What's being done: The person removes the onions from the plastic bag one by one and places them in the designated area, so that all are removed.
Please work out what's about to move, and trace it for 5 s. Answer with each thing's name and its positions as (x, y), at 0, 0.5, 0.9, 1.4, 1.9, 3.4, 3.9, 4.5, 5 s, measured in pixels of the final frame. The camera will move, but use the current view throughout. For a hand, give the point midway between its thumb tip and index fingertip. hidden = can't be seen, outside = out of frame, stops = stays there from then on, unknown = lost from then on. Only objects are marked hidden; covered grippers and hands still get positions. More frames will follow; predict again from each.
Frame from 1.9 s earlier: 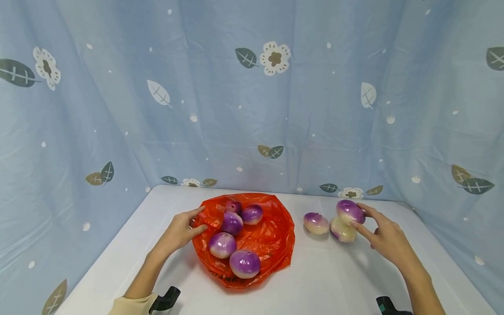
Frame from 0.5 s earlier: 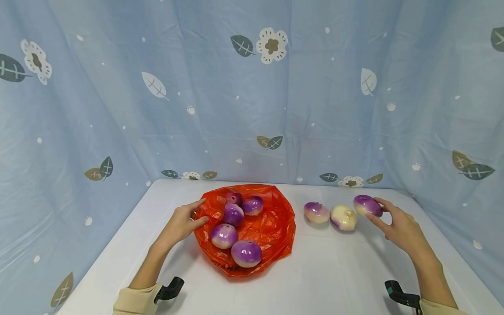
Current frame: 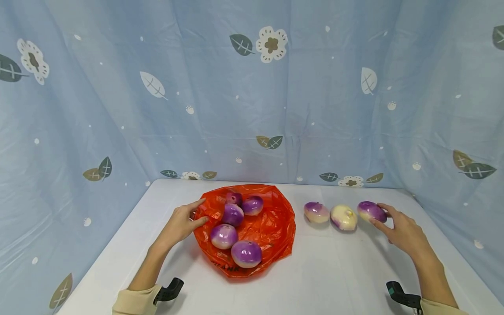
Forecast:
right hand: (376, 216) (378, 219) (378, 220) (378, 219) (378, 219) (361, 212) (349, 211) (337, 212) (311, 224)

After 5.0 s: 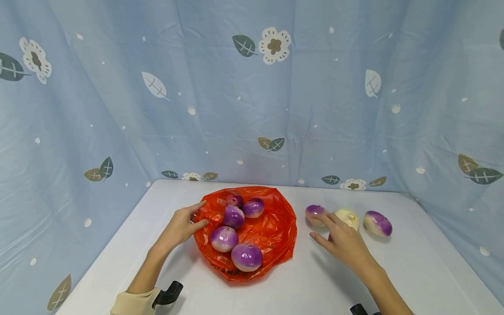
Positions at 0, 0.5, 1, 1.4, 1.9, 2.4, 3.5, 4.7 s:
right hand: (312, 228) (300, 232) (281, 237) (271, 239) (268, 243) (262, 248) (247, 258) (247, 259)

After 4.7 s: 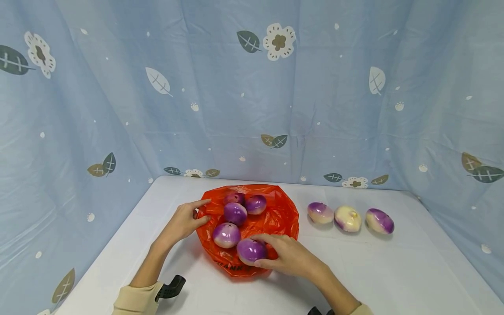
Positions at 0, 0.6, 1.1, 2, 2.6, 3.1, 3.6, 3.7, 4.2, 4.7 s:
purple and white onion: (251, 252) (263, 238) (273, 230) (294, 214) (314, 206) (336, 209) (365, 202) (375, 202) (400, 205) (407, 218)
right hand: (250, 254) (261, 241) (274, 233) (297, 218) (317, 209) (340, 212) (371, 205) (380, 205) (405, 207) (415, 218)

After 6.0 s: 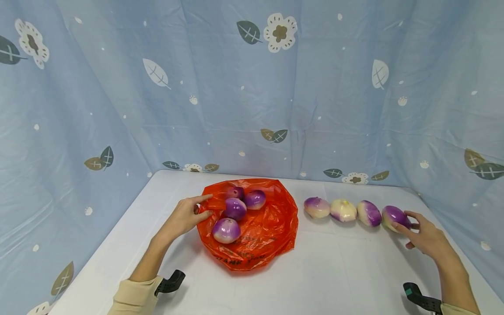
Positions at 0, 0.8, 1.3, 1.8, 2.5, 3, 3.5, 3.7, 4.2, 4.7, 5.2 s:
right hand: (404, 220) (406, 218) (405, 216) (407, 215) (383, 208) (361, 210) (343, 215) (334, 217) (319, 225) (304, 232) (291, 233)

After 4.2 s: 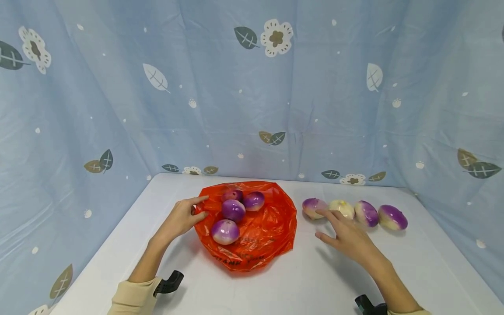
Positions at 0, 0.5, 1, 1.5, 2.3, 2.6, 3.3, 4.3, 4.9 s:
purple and white onion: (225, 232) (225, 232) (225, 232) (225, 232) (225, 232) (225, 231) (225, 233) (239, 231) (254, 226)
right hand: (318, 226) (302, 232) (290, 233) (260, 231) (226, 233) (221, 231) (219, 233) (234, 232) (251, 229)

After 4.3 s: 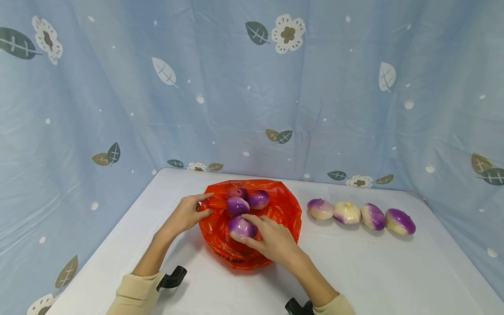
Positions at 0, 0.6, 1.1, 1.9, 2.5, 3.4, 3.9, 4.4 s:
purple and white onion: (243, 228) (258, 225) (274, 223) (290, 221) (308, 221) (319, 231) stops
right hand: (238, 229) (255, 227) (273, 225) (290, 223) (307, 224) (315, 229) stops

